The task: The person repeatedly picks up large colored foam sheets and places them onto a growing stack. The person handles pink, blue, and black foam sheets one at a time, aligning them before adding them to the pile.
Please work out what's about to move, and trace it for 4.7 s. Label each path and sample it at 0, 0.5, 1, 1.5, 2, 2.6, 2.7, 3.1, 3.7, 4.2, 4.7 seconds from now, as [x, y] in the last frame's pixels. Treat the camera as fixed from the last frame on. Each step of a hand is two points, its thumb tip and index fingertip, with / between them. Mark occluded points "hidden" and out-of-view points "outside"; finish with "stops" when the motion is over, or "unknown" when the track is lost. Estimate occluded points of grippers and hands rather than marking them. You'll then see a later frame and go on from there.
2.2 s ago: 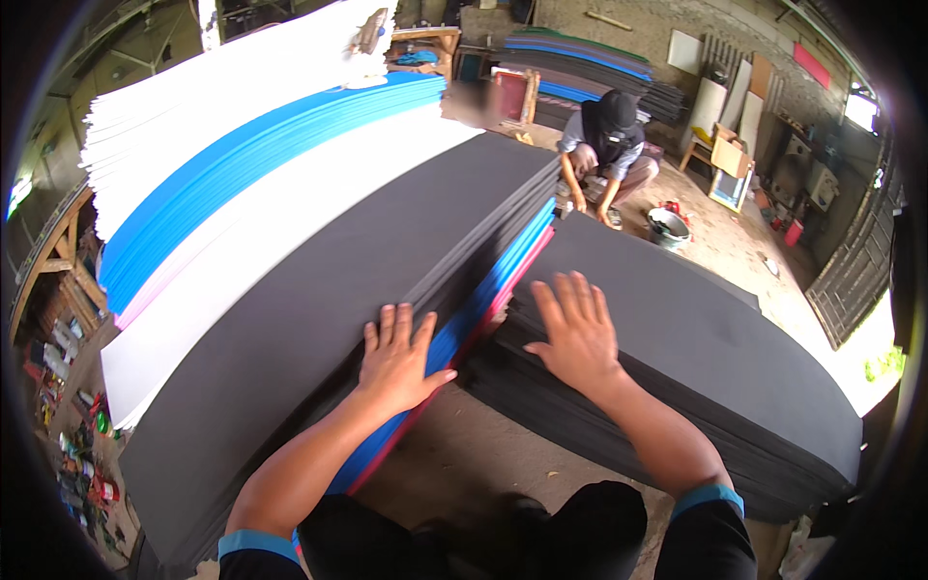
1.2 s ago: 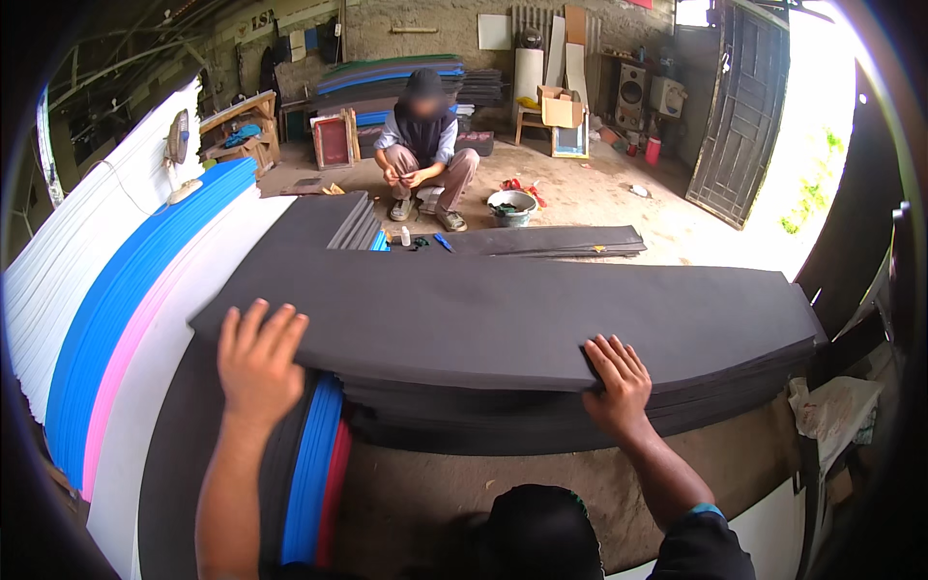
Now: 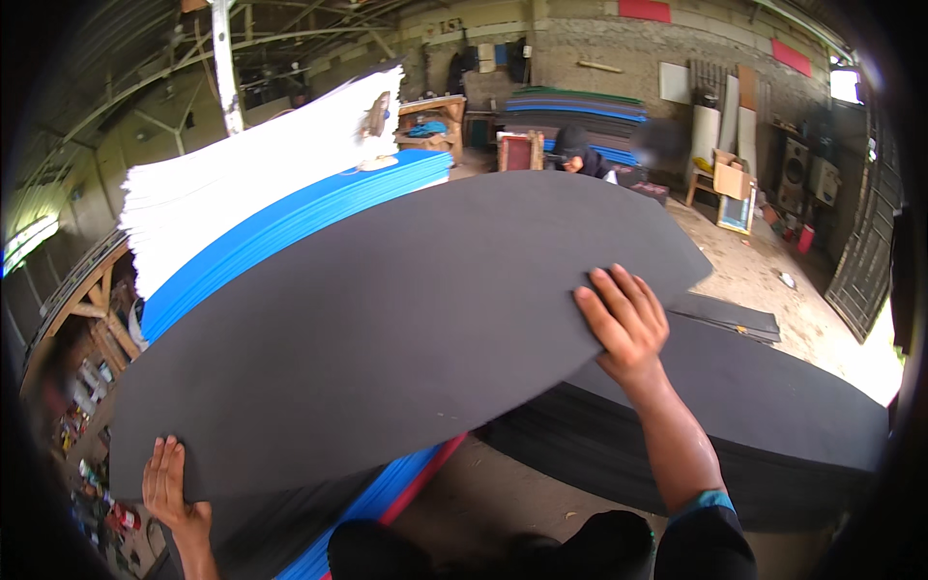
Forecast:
black foam sheets: [406, 326] [324, 387] [327, 371] [338, 359] [345, 349] [343, 343] [344, 343] [345, 347] [349, 351] [357, 343] [357, 343]
left hand: [187, 481]/[177, 447] [238, 552]/[222, 523] [240, 527]/[230, 494] [250, 526]/[234, 489] [281, 519]/[237, 489] [241, 522]/[206, 492] [250, 517]/[211, 486] [280, 519]/[237, 486] [272, 506]/[240, 483] [356, 454]/[321, 414] [555, 422]/[556, 374]
right hand: [591, 311]/[582, 293] [433, 360]/[412, 346] [446, 350]/[416, 318] [434, 368]/[412, 322] [434, 364]/[411, 323] [415, 366]/[394, 328] [420, 361]/[399, 323] [429, 363]/[410, 320] [416, 365]/[410, 326] [438, 372]/[431, 325] [620, 424]/[641, 377]

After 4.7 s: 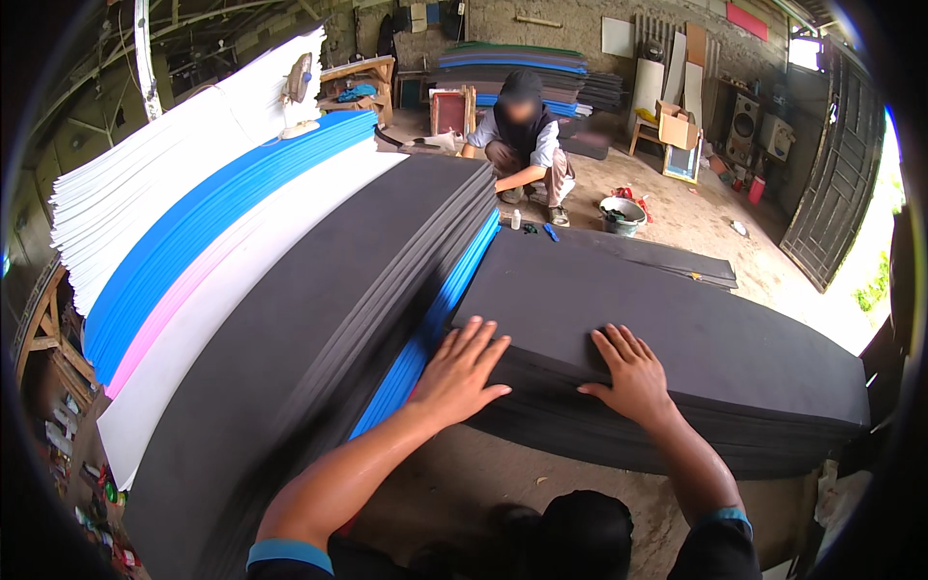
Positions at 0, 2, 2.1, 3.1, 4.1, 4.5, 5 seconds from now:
black foam sheets: [652, 319] [351, 344] [332, 344] [229, 368] [235, 343] [237, 337] [333, 266]
left hand: [507, 390]/[502, 336] [185, 446]/[187, 410] [182, 457]/[179, 420] [217, 548]/[186, 522] [236, 512]/[193, 492] [235, 513]/[193, 492] [332, 401]/[296, 356]
right hand: [579, 386]/[598, 332] [634, 337]/[612, 303] [620, 325]/[596, 291] [372, 317]/[330, 293] [370, 331]/[336, 277] [369, 329]/[337, 278] [399, 345]/[387, 284]

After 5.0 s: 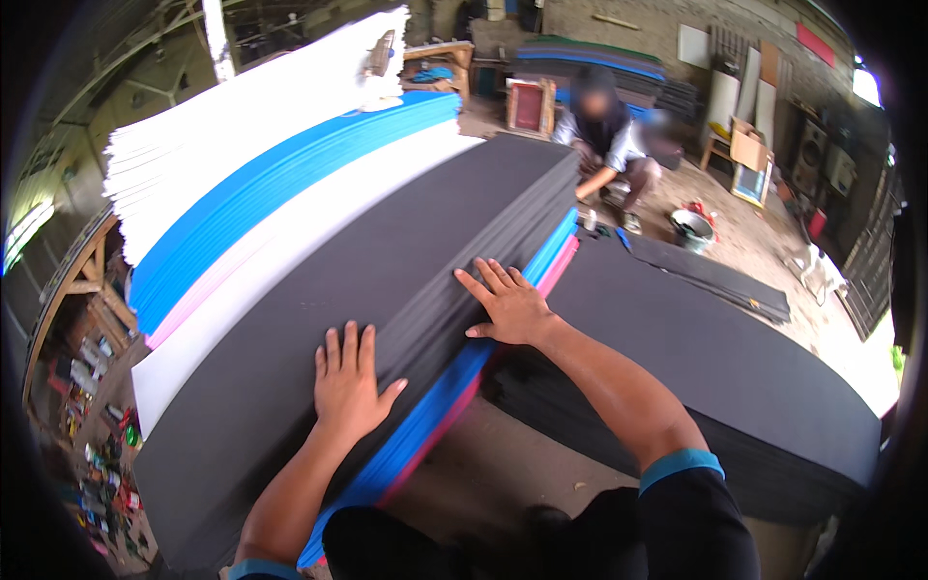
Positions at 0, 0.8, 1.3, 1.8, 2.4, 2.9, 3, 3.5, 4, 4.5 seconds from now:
black foam sheets: [703, 348] [703, 348] [720, 357] [707, 325] [622, 321] [477, 281] [436, 279] [317, 291] [313, 316] [310, 335]
left hand: [399, 381]/[368, 331] [607, 382]/[613, 338] [598, 367]/[619, 326] [664, 349]/[688, 326] [448, 250]/[475, 236] [202, 381]/[210, 339] [183, 420]/[180, 379] [214, 513]/[188, 473] [231, 501]/[213, 462] [278, 495]/[230, 459]
right hand: [474, 332]/[470, 270] [642, 404]/[662, 355] [654, 393]/[666, 360] [733, 414]/[752, 377] [754, 463]/[762, 433] [701, 343]/[701, 311] [672, 313]/[670, 280] [471, 235]/[440, 212] [481, 239]/[449, 221] [499, 232]/[462, 213]

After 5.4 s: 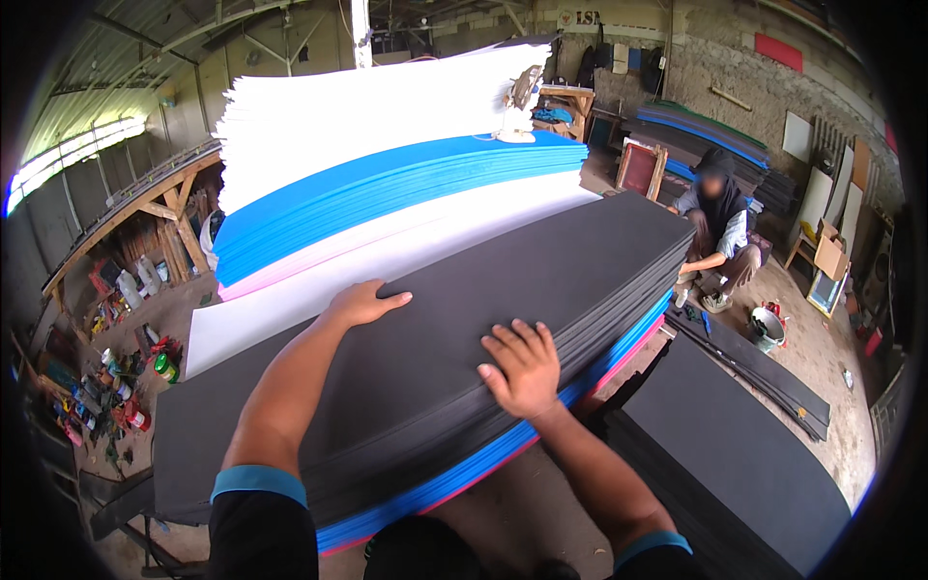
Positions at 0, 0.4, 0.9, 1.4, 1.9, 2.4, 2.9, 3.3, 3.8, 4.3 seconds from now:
black foam sheets: [435, 333] [462, 315] [466, 302] [550, 270] stops
black foam sheets: [732, 442] [732, 442] [732, 442] [732, 442] [760, 456] [757, 450] [817, 457] [812, 467] [812, 471] [820, 439]
left hand: [407, 300]/[376, 285] [410, 297]/[378, 301] [427, 300]/[418, 270] [590, 396]/[607, 341] [664, 459]/[695, 429] [693, 469]/[711, 451] [732, 461]/[741, 444] [745, 493]/[755, 470] [760, 474]/[760, 463] [742, 480]/[749, 442]
right hand: [480, 366]/[490, 339] [463, 372]/[472, 346] [463, 379]/[474, 341] [638, 458]/[666, 407] [685, 482]/[709, 443] [739, 534]/[755, 494] [795, 529]/[804, 494] [796, 538]/[795, 518] unknown

